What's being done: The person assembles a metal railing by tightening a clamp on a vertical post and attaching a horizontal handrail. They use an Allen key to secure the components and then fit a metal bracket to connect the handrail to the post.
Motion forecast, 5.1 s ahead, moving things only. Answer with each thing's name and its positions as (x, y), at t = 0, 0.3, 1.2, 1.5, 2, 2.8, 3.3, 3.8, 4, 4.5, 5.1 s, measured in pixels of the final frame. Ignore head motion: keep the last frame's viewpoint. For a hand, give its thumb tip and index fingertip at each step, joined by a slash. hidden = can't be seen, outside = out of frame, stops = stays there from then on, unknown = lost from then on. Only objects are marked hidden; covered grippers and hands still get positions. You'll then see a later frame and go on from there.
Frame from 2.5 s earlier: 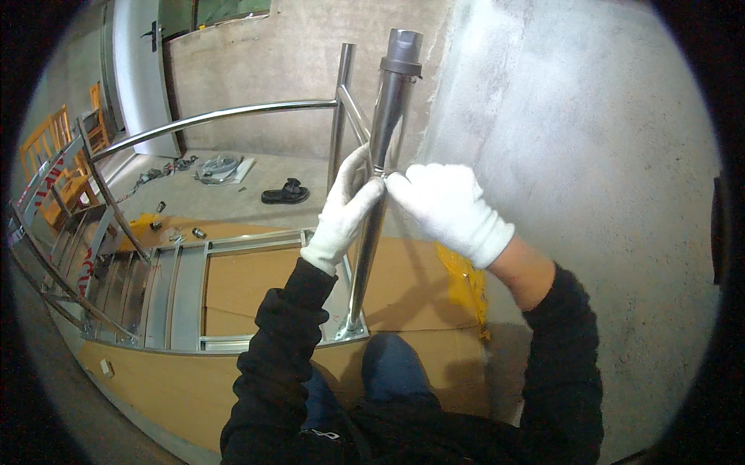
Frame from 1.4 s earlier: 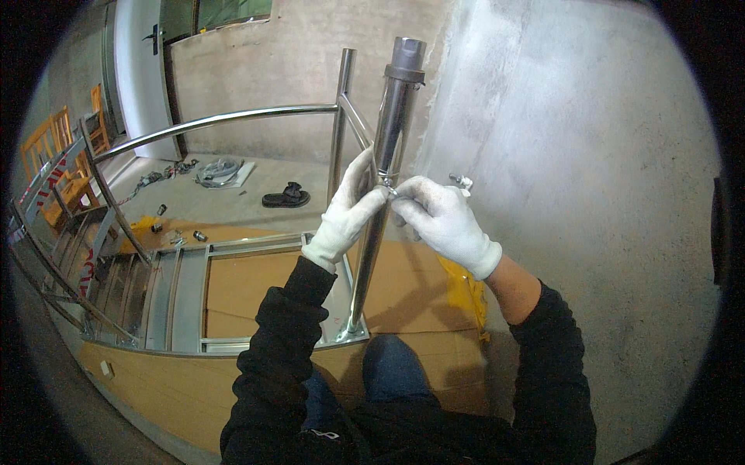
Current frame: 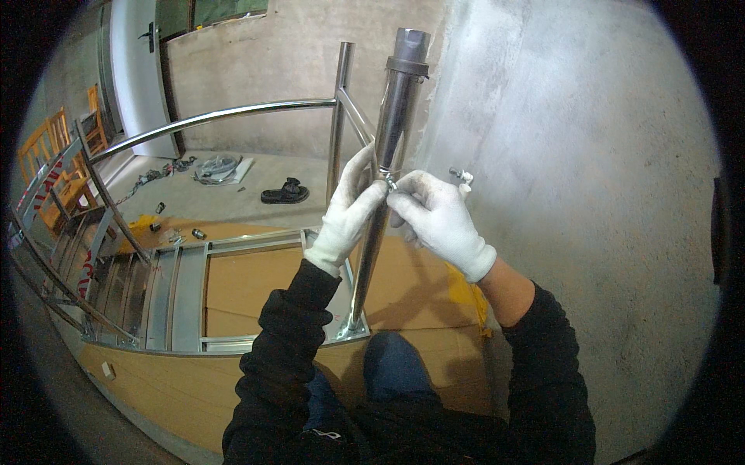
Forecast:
Allen key: (393, 188) (393, 183) (400, 191) (397, 186) (395, 182) (391, 179) (384, 175) (356, 197) (365, 199) (370, 192) (381, 182)
left hand: (380, 182)/(370, 146) (380, 180)/(369, 144) (393, 199)/(375, 147) (396, 204)/(376, 144) (398, 201)/(377, 143) (402, 196)/(378, 142) (406, 195)/(379, 140) (399, 191)/(375, 142) (385, 200)/(358, 156) (364, 198)/(362, 183) (371, 203)/(369, 191)
right hand: (390, 196)/(393, 200) (392, 192)/(396, 191) (406, 200)/(409, 191) (401, 197)/(409, 190) (402, 192)/(410, 187) (403, 187)/(406, 184) (409, 193)/(412, 185) (378, 213)/(380, 207) (391, 214)/(394, 211) (393, 225)/(387, 216) (373, 186)/(381, 193)

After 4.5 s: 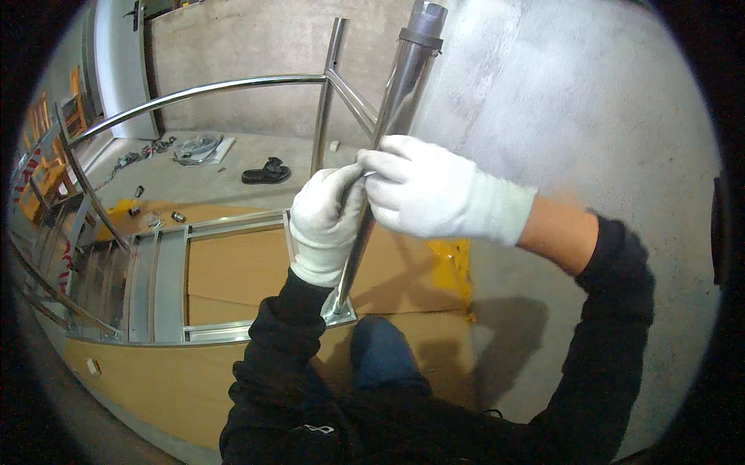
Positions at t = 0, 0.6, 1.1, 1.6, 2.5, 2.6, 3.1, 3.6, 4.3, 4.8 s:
short chrome tube: (353, 105) (353, 105) (353, 105) (353, 105) (353, 105) (353, 105) (364, 92) (355, 102) (353, 82) (349, 82)
Allen key: (367, 176) (377, 165) (380, 150) hidden hidden hidden (433, 189) (434, 157) (399, 173) (381, 158)
small steel bolt: hidden (384, 155) (375, 149) hidden hidden hidden (400, 158) (400, 158) (399, 161) (387, 155)
left hand: (359, 181)/(358, 166) (367, 186)/(365, 174) (353, 172)/(352, 161) (379, 162)/(374, 150) (365, 123)/(365, 107) (357, 116)/(371, 110) (385, 139)/(383, 121) (361, 103)/(380, 120) (362, 112)/(355, 107) (355, 103)/(349, 102)
right hand: (391, 211)/(385, 201) (369, 168)/(376, 176) (403, 166)/(401, 160) (397, 168)/(396, 158) (377, 179)/(384, 171) (378, 182)/(387, 175) (447, 168)/(440, 156) (425, 163)/(416, 157) (372, 175)/(403, 169) (378, 164)/(398, 163)

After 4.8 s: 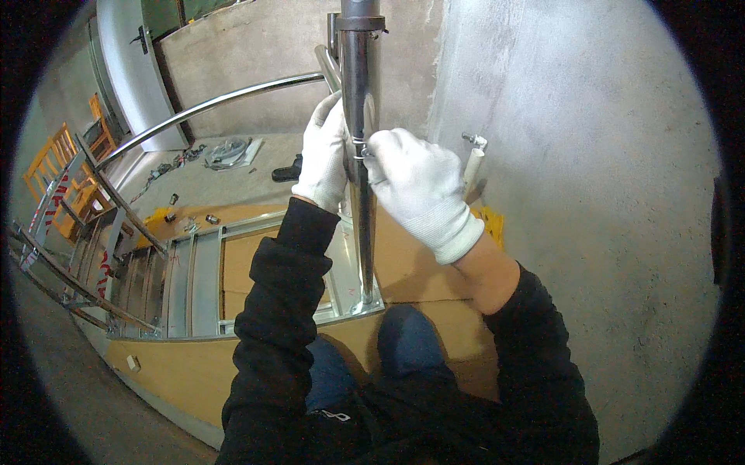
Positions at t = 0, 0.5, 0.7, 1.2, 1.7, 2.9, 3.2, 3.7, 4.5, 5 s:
Allen key: (365, 152) (376, 154) (373, 155) (373, 155) (373, 155) (380, 163) (381, 161) (380, 161) (380, 163) (377, 157)

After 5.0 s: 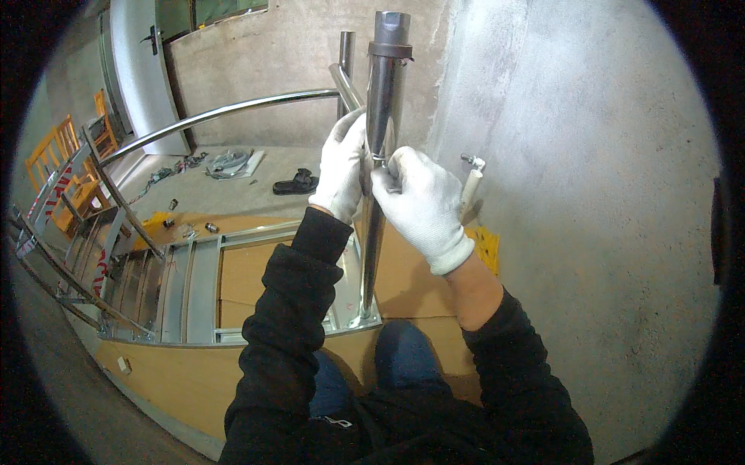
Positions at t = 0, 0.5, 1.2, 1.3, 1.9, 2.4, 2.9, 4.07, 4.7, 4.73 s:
long chrome post: (377, 189) (377, 189) (377, 189) (377, 189) (377, 189) (377, 189) (377, 189) (360, 205) (304, 237) (303, 238)
short chrome tube: (349, 96) (343, 98) (279, 150) (269, 158) (222, 275) (248, 293) (256, 300) stops
Allen key: (388, 171) (390, 174) (390, 190) (391, 192) (322, 280) (333, 315) (367, 344) (420, 325) (428, 333) (428, 333)
small steel bolt: (381, 164) (381, 166) (378, 176) (381, 179) (334, 281) (322, 309) hidden hidden hidden hidden
left hand: (364, 120)/(360, 113) (364, 119)/(360, 112) (300, 149)/(300, 142) (290, 163)/(291, 156) (253, 294)/(254, 288) (265, 327)/(264, 325) (378, 284)/(359, 245) (335, 209)/(328, 195) (300, 243)/(288, 230) (297, 242)/(285, 229)
right hand: (374, 171)/(397, 172) (375, 172)/(396, 173) (387, 184)/(395, 183) (383, 189)/(396, 184) (342, 257)/(334, 260) (324, 302)/(326, 306) (366, 337)/(368, 345) (417, 327)/(422, 328) (355, 326)/(356, 292) (354, 328)/(354, 297)

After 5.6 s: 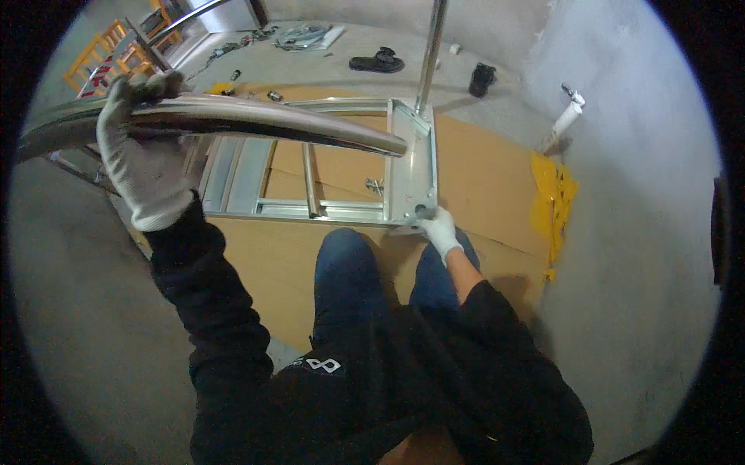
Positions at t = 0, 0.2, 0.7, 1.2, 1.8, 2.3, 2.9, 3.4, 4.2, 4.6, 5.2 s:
long chrome post: (192, 115) (196, 147) (347, 204) (392, 225) (472, 234) (491, 218) (486, 277) (478, 248) (462, 244) (457, 238) (455, 233)
gray plastic end connector: hidden hidden (536, 102) (506, 191) (545, 210) (554, 201) (545, 248) (531, 218) (523, 207) (517, 202) (512, 196)
left hand: (119, 109)/(141, 85) (194, 130)/(193, 115) (330, 231)/(320, 212) (369, 245)/(365, 224) (457, 248)/(455, 227) (473, 249)/(466, 224) (457, 303)/(455, 283) (457, 276)/(446, 256) (459, 263)/(444, 246) (455, 259)/(440, 241) (453, 251)/(439, 233)
right hand: (418, 222)/(422, 214) (408, 214)/(410, 207) (512, 165)/(489, 156) (508, 167)/(504, 164) (526, 199)/(529, 195) (534, 193)/(534, 193) (507, 255)/(506, 247) (499, 223)/(501, 219) (493, 204)/(494, 204) (491, 199)/(493, 199) (487, 188)/(487, 188)

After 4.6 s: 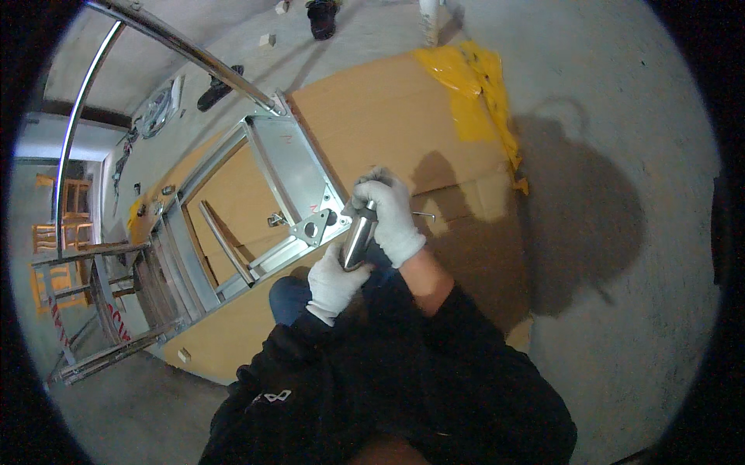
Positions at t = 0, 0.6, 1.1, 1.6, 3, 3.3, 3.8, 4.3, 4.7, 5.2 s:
long chrome post: (349, 262) (342, 259) (345, 257) (352, 255) (310, 153) (400, 105) (380, 103) (335, 150) (270, 207) outside
gray plastic end connector: (368, 208) (355, 201) (361, 202) (373, 200) (292, 197) stops
triangular metal bracket plate: (312, 228) (312, 228) (312, 228) (312, 228) (321, 219) (328, 219) (286, 242) (157, 270) (120, 282) (185, 257)
left hand: (372, 267)/(348, 254) (364, 262)/(342, 247) (366, 262)/(345, 247) (371, 266)/(351, 242) (323, 239)/(314, 221) (328, 234)/(320, 215) (280, 249)/(286, 242) (161, 281)/(160, 266) (124, 293)/(121, 281) (185, 269)/(186, 252)
right hand: (361, 189)/(364, 186) (346, 181)/(348, 179) (350, 178)/(356, 177) (369, 171)/(375, 170) (406, 226)/(409, 205) (420, 222)/(428, 198) (351, 187)/(359, 151) (373, 268)/(366, 225) (366, 281)/(361, 245) unknown

